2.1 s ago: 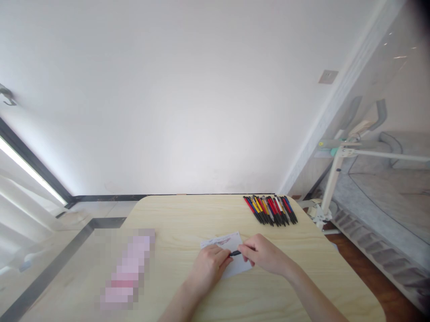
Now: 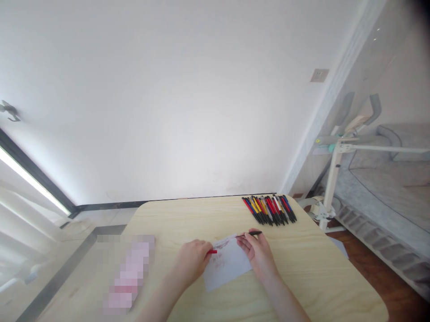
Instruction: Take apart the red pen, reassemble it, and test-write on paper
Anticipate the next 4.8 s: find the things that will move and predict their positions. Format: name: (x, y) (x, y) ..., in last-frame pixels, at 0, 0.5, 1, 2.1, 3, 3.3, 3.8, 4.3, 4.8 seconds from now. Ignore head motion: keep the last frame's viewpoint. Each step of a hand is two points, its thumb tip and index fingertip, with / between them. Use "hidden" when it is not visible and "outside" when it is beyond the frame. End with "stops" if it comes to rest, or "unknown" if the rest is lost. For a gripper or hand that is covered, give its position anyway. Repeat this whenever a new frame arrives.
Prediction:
red pen barrel: (211, 252) (212, 253) (204, 248) (195, 246) (195, 246) (195, 246) (195, 246) (195, 246) (202, 248)
black pen grip with ink refill: (252, 233) (256, 239) (254, 238) (241, 241) (240, 241) (236, 245) (237, 246) (233, 253) (229, 254)
left hand: (211, 252)/(212, 255) (208, 250)/(206, 256) (203, 248)/(202, 254) (220, 257)/(223, 262) (223, 258)/(226, 266) (223, 261)/(225, 265) (225, 262)/(227, 270) (213, 259)/(215, 267) (203, 254)/(208, 249)
right hand: (248, 235)/(252, 232) (242, 239)/(244, 238) (242, 238)/(245, 237) (234, 243)/(235, 240) (246, 234)/(240, 228) (241, 236)/(237, 236) (239, 239)/(234, 238) (238, 253)/(237, 252) (239, 255)/(235, 253)

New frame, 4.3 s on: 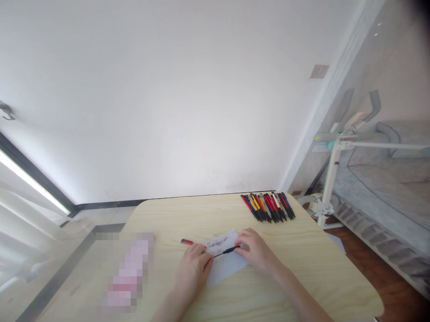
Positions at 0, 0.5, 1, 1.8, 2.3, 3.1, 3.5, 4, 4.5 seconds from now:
red pen barrel: (192, 244) (200, 246) (194, 245) (190, 255) (200, 252) (191, 242) (185, 239) (192, 248) (201, 254)
black pen grip with ink refill: (229, 250) (226, 251) (208, 263) (208, 263) (208, 263) (208, 263) (221, 260) (224, 254) (225, 252)
left hand: (211, 257)/(213, 264) (201, 252)/(207, 246) (194, 246)/(198, 246) (192, 258)/(194, 245) (204, 258)/(206, 250) (193, 248)/(194, 242) (188, 245)/(191, 237) (195, 252)/(200, 248) (203, 257)/(208, 253)
right hand: (237, 250)/(235, 249) (237, 252)/(234, 251) (211, 249)/(212, 255) (214, 245)/(208, 244) (212, 242)/(208, 241) (232, 245)/(226, 240) (239, 259)/(232, 256) (240, 253)/(236, 253) (239, 253)/(235, 252)

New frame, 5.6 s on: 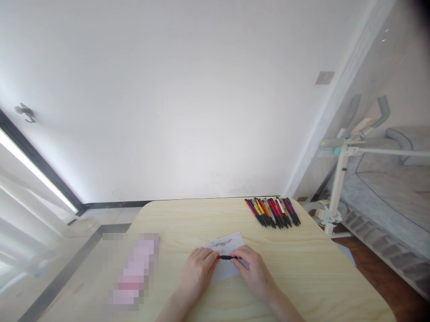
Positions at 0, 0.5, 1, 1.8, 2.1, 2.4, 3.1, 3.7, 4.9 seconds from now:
red pen barrel: (216, 257) (216, 259) (216, 259) (216, 259) (216, 258) (216, 260) (216, 260) (207, 254) (202, 257)
left hand: (217, 260)/(222, 258) (217, 263)/(221, 260) (217, 262)/(221, 260) (217, 261)/(221, 261) (216, 261)/(220, 261) (216, 261)/(220, 261) (217, 262)/(221, 263) (206, 251)/(200, 237) (208, 247)/(208, 270)

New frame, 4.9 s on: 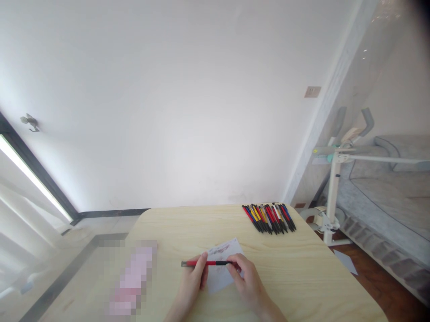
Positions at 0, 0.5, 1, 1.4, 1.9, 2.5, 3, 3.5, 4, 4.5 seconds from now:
right hand: (229, 266)/(225, 266) (229, 265)/(228, 277) (228, 271)/(225, 271) (228, 269)/(228, 281) (229, 272)/(226, 273) (228, 269)/(226, 276) (229, 269)/(227, 274) (229, 265)/(230, 280) (228, 270)/(223, 267) (228, 268)/(229, 283)

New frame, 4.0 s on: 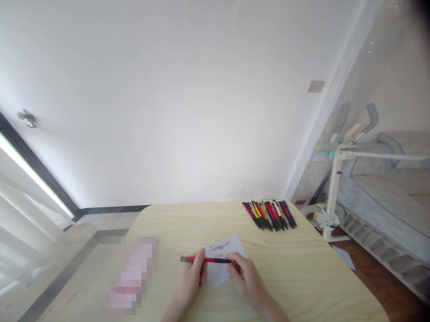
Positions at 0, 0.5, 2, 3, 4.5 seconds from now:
left hand: (203, 250)/(203, 274) (204, 251)/(204, 274) (205, 251)/(207, 268) (206, 250)/(210, 267) (205, 250)/(209, 253)
right hand: (228, 266)/(223, 263) (228, 265)/(229, 279) (230, 265)/(225, 266) (229, 265)/(223, 261) (228, 268)/(227, 276)

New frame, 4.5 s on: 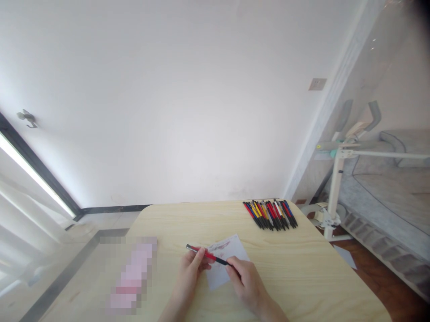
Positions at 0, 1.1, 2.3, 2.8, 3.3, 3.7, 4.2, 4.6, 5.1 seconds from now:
red pen barrel: (202, 253) (190, 251) (208, 249) (250, 246) (258, 248) (248, 243) (246, 240) stops
black pen grip with ink refill: (222, 261) (210, 264) (222, 276) (229, 256) (234, 248) (229, 239) (229, 245) stops
small scribbled white paper: (225, 262) (225, 262) (225, 262) (221, 255) (217, 251) (219, 255) stops
left hand: (205, 249)/(209, 252) (183, 237)/(189, 239) (198, 242)/(206, 241) (211, 264)/(213, 253) (203, 268)/(217, 261) (209, 268)/(219, 259) (226, 284)/(233, 276) stops
right hand: (228, 267)/(227, 275) (237, 253)/(234, 253) (217, 271)/(214, 268) (232, 257)/(237, 255) (233, 242)/(240, 248) (225, 236)/(232, 239) (227, 236)/(233, 244) stops

